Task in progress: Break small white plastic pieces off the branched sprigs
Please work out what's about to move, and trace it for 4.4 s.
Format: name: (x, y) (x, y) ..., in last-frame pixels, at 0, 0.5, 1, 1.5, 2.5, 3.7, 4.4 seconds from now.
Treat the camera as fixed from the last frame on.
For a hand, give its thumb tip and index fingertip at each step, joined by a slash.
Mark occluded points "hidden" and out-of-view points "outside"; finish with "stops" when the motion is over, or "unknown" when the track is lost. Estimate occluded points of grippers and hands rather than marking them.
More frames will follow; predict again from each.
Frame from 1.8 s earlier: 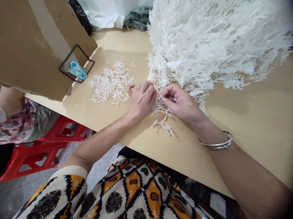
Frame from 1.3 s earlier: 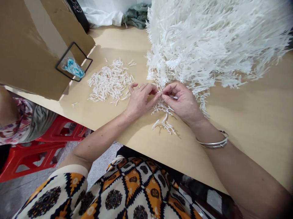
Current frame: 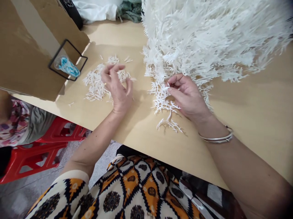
white branched plastic sprig: (166, 103) (165, 104) (172, 103) (171, 101) (166, 104) (164, 105) (165, 106)
left hand: (127, 78)/(125, 70) (158, 92)/(155, 90) (163, 101)/(160, 102) (148, 86)/(147, 80) (154, 91)/(155, 91) (153, 89)/(155, 89) (137, 77)/(137, 79)
right hand: (166, 92)/(169, 84) (158, 92)/(166, 88) (163, 86)/(167, 85) (168, 94)/(172, 83) (165, 87)/(167, 84) (158, 95)/(158, 92) (158, 95)/(163, 96)

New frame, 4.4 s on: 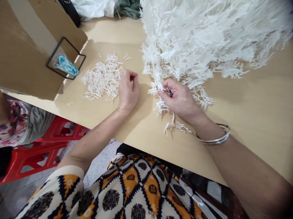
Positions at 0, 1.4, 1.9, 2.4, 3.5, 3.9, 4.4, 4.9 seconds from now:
white branched plastic sprig: (166, 104) (166, 103) (174, 101) (170, 100) (171, 101) (169, 98) (188, 96) (186, 98)
left hand: (137, 75)/(137, 77) (160, 92)/(155, 99) (135, 71)/(131, 75) (129, 73)/(116, 57) (156, 82)/(152, 85) (155, 81)/(155, 84) (155, 98)/(153, 96) (145, 88)/(148, 84)
right hand: (159, 93)/(163, 94) (159, 87)/(162, 92) (171, 88)/(168, 84) (165, 90)/(167, 81) (184, 78)/(178, 76) (169, 89)/(169, 85) (187, 85)/(186, 80) (179, 88)/(186, 88)

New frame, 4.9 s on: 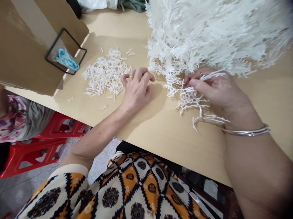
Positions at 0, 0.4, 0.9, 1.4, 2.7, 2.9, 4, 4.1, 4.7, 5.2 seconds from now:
white branched plastic sprig: (190, 97) (180, 99) (175, 100) (174, 101) (170, 103) (172, 105) stops
left hand: (148, 85)/(151, 81) (161, 85)/(163, 79) (163, 85)/(160, 84) (164, 84)/(158, 85) (157, 78)/(151, 81) (128, 68)/(125, 71) (160, 86)/(155, 87) (157, 81)/(151, 84) (153, 76)/(145, 72) (158, 84)/(154, 85)
right hand: (183, 86)/(190, 86) (171, 87)/(171, 83) (169, 93)/(166, 86) (164, 91)/(165, 89) (160, 92)/(160, 91) (162, 94)/(164, 93) (160, 91)/(162, 91) (160, 91)/(160, 93) (162, 92)/(163, 93) (162, 94)/(159, 93)

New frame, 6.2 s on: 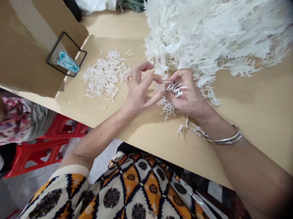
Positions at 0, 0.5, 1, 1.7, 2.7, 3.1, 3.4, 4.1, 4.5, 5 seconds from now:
left hand: (164, 88)/(158, 82) (161, 86)/(155, 86) (163, 85)/(159, 86) (157, 81)/(151, 77) (153, 76)/(151, 78) (160, 82)/(157, 80) (167, 87)/(159, 84) (136, 68)/(129, 68) (168, 91)/(157, 85) (123, 66)/(119, 64)
right hand: (162, 95)/(170, 83) (160, 91)/(166, 83) (161, 91)/(165, 93) (159, 91)/(164, 93) (161, 91)/(163, 83) (158, 92)/(160, 91) (159, 90)/(160, 88) (159, 93)/(161, 95) (161, 90)/(162, 93) (160, 90)/(163, 92)

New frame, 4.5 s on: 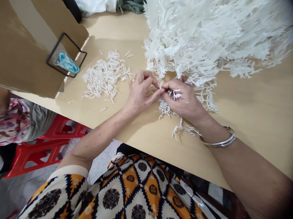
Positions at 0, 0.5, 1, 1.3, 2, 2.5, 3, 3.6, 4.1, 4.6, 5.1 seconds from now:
white branched plastic sprig: (170, 106) (171, 105) (173, 101) (172, 101) (175, 103) (180, 100) (175, 102) (178, 101) (181, 101) (180, 102) (179, 105)
left hand: (168, 92)/(157, 86) (123, 67)/(119, 65) (153, 76)/(150, 80) (158, 82)/(154, 83) (164, 90)/(158, 81) (148, 79)/(149, 76) (165, 87)/(157, 91) (152, 95)/(148, 99) (170, 119)/(165, 116) (143, 78)/(143, 78) (164, 83)/(162, 87)
right hand: (160, 91)/(161, 94) (159, 91)/(163, 93) (166, 84)/(170, 85) (163, 87)/(168, 85) (160, 87)/(164, 86) (173, 77)/(177, 78) (162, 85)/(166, 86) (170, 80)/(176, 81) (171, 81)/(175, 82) (166, 85)/(172, 85) (164, 95)/(166, 92)

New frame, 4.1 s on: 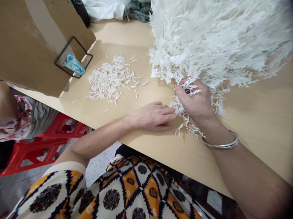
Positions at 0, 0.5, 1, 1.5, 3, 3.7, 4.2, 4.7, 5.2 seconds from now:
white branched plastic sprig: (183, 106) (182, 107) (181, 110) (180, 110) (176, 111) (183, 108) (182, 109) stops
left hand: (172, 123)/(166, 119) (147, 82)/(146, 83) (167, 88)/(165, 91) (168, 91)/(164, 90) (173, 96)/(163, 99) (169, 90)/(161, 88) (176, 97)/(168, 99) (167, 86)/(157, 84) (166, 87)/(158, 89)
right hand: (173, 87)/(177, 88) (168, 89)/(174, 90) (167, 100)/(168, 96) (164, 100)/(168, 97) unknown

